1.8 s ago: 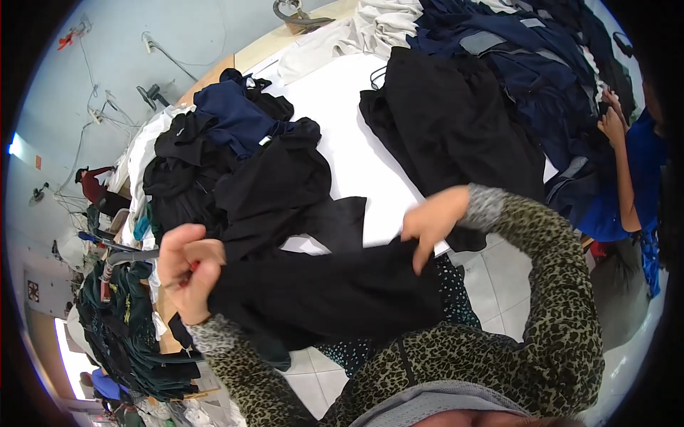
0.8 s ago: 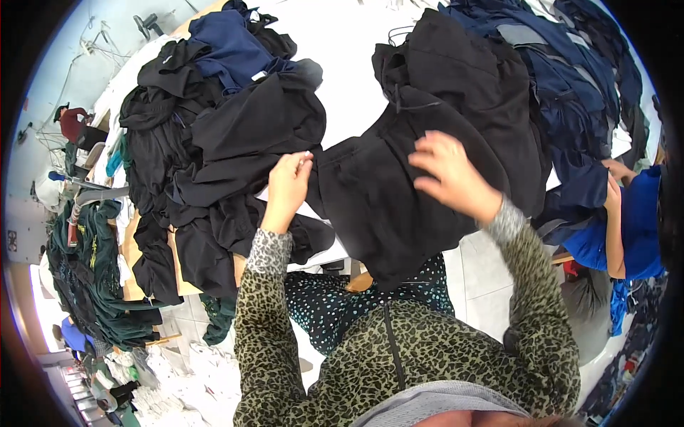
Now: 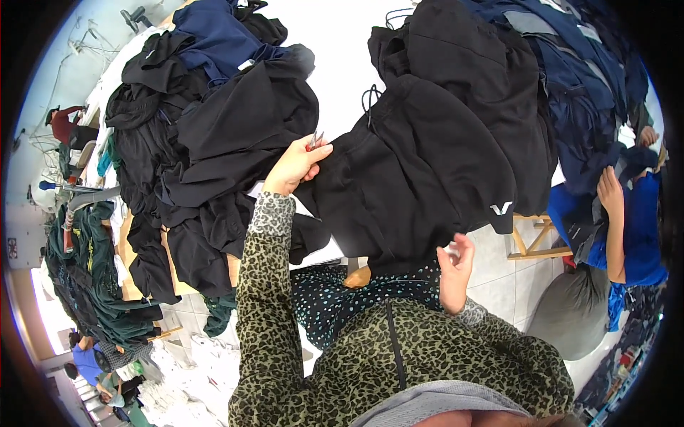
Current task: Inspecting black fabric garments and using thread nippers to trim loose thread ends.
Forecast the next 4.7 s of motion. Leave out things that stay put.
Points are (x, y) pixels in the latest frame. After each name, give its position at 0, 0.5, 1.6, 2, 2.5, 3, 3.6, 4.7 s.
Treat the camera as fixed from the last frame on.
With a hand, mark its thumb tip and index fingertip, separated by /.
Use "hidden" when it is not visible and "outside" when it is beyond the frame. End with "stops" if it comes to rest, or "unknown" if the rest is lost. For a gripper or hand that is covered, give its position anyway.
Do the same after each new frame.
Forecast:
black shorts: (411, 179) (418, 204) (406, 214) (390, 230) (385, 233) (394, 237) (382, 244) (388, 243)
red thread nippers: (315, 141) (346, 164) (354, 196) hidden hidden hidden hidden (311, 215)
left hand: (330, 146)/(326, 150) (363, 180)/(357, 181) (366, 218)/(370, 187) (341, 224)/(338, 233) (303, 202)/(302, 215) (304, 206)/(300, 220) (338, 195)/(334, 191) (333, 207)/(339, 205)
right hand: (436, 248)/(450, 235) (378, 164)/(392, 172) (408, 167)/(408, 179) (409, 229)/(429, 219) (477, 192)/(498, 199) (481, 204)/(492, 211) (438, 245)/(440, 234) (473, 225)/(469, 220)

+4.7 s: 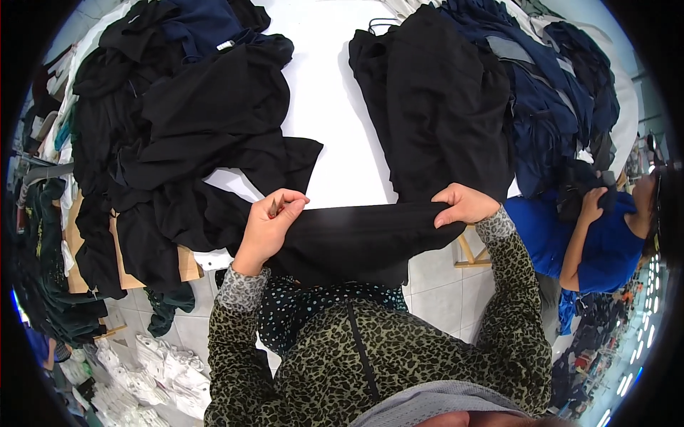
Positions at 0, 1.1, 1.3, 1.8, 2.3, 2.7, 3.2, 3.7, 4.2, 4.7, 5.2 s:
black shorts: (353, 240) (381, 259) (362, 253) (355, 248) (353, 247) (348, 230) (343, 238) (306, 226) stops
red thread nippers: (276, 207) (263, 210) (260, 211) hidden hidden hidden hidden (355, 230) (350, 231) (354, 229) (345, 220)
left hand: (300, 200)/(305, 199) (371, 221)/(381, 216) (307, 207)/(322, 195) (284, 228)/(281, 211) (264, 219)/(249, 204) (263, 193)/(261, 192) (266, 186)/(262, 186) (372, 247)/(375, 209) (366, 243)/(370, 223) (376, 240)/(377, 217) (373, 225)/(373, 212)
right hand: (436, 228)/(431, 223) (408, 239)/(408, 240) (432, 241)/(425, 245) (446, 250)/(438, 223) (464, 239)/(468, 210) (473, 154)/(462, 185) (425, 205)/(416, 213) (384, 221)/(377, 196) (389, 243)/(379, 208) (392, 236)/(382, 201) (387, 229)/(390, 198)

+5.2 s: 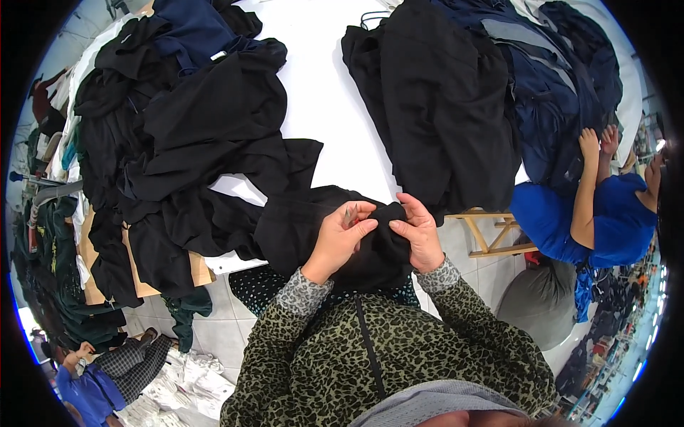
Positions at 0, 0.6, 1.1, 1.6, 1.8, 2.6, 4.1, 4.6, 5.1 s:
black shorts: (308, 230) (311, 232) (310, 227) (353, 251) (353, 260) (365, 254) (350, 232) stops
red thread nippers: (348, 218) (367, 225) (383, 232) (350, 207) (351, 209) (354, 218) (359, 289) stops
left hand: (376, 220)/(376, 208) (371, 211)/(367, 215) (371, 233)/(368, 225) (371, 214)/(374, 208) (385, 228)/(391, 210) (371, 234)/(364, 234) (358, 267)/(367, 261) stops
right hand: (392, 224)/(393, 192) (385, 230)/(397, 192) (391, 234)/(396, 198) (397, 236)/(396, 192) (410, 237)/(400, 197) (428, 229)/(415, 208) (418, 253)/(425, 243) (411, 245)/(428, 243) (411, 251)/(411, 233)

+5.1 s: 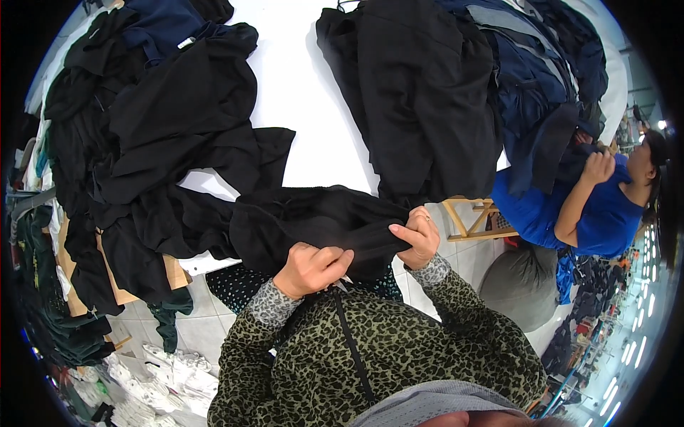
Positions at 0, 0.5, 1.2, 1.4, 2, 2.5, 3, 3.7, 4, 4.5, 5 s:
black shorts: (326, 224) (326, 222) (326, 223) (326, 219) (299, 226) stops
red thread nippers: (342, 282) (341, 280) (339, 276) (336, 273) (347, 250) (355, 232) (353, 229) (352, 211) (348, 213) (349, 219) (348, 228)
right hand: (391, 242)/(391, 224) (391, 240)/(393, 229) (397, 233)/(400, 223) (397, 230)/(393, 219) (382, 221)/(368, 226) (384, 230)/(388, 210) (383, 246)/(384, 231) (379, 236)/(380, 227) (379, 236)/(382, 223) (379, 244)/(380, 224) (377, 238)/(382, 223)

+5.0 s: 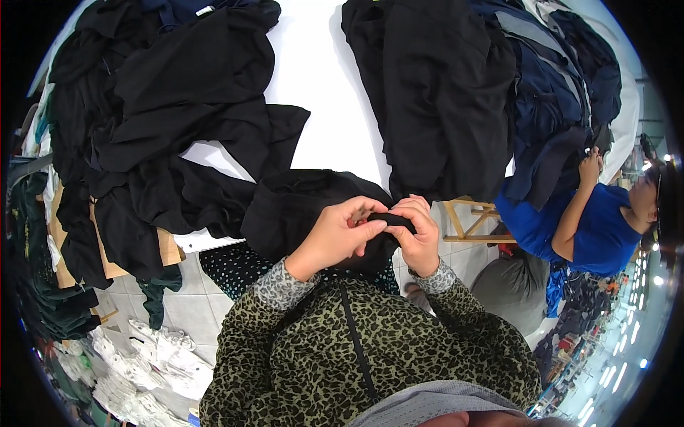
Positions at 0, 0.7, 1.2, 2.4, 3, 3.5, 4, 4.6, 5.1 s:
black shorts: (305, 206) (302, 207) (301, 208) (307, 206) (312, 207) (321, 209) (318, 206) (328, 195) (335, 225)
red thread nippers: (358, 217) (350, 221) (347, 213) (355, 259) hidden hidden (342, 227) (325, 224) (267, 232)
left hand: (383, 224)/(384, 213) (375, 230)/(377, 222) (369, 223)/(369, 216) (356, 242)/(368, 228) (362, 244)/(368, 228) (367, 246)/(369, 231) (365, 237)/(363, 233) (351, 240)/(350, 227) (271, 225)/(274, 210)
right hand: (386, 229)/(392, 215) (382, 234)/(385, 223) (377, 229)/(380, 219) (371, 231)/(378, 220) (367, 241)/(375, 229) (368, 248)/(376, 234) (362, 248)/(372, 235) (358, 247)/(362, 225) (392, 187)/(405, 196)

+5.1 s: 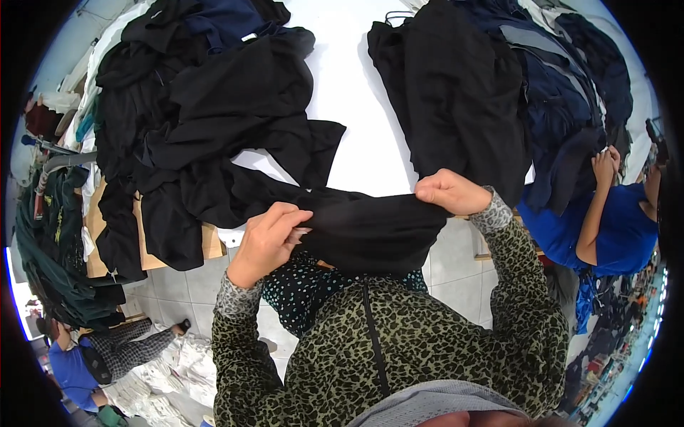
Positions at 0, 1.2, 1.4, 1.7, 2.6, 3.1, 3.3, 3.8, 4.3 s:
black shorts: (363, 230) (370, 229) (371, 227) (363, 207) (338, 188) (336, 193) (336, 187) (338, 190) (333, 181)
red thread nippers: (299, 234) (287, 226) (279, 222) hidden hidden (340, 156) (325, 145) (319, 151) hidden
left hand: (303, 228)/(307, 213) (290, 223)/(291, 213) (282, 219)/(282, 209) (223, 192)/(223, 177) (343, 173)/(337, 158) (360, 167)/(348, 170) (349, 153)/(339, 157) (341, 160)/(330, 152) (373, 246)/(373, 235)
right hand: (416, 194)/(430, 204) (453, 174)/(438, 203) (449, 175)/(435, 202) (455, 168)/(445, 159) (407, 237)/(406, 235) (374, 246)/(364, 254) (388, 242)/(380, 241) (410, 233)/(393, 230) (405, 231)/(399, 220)

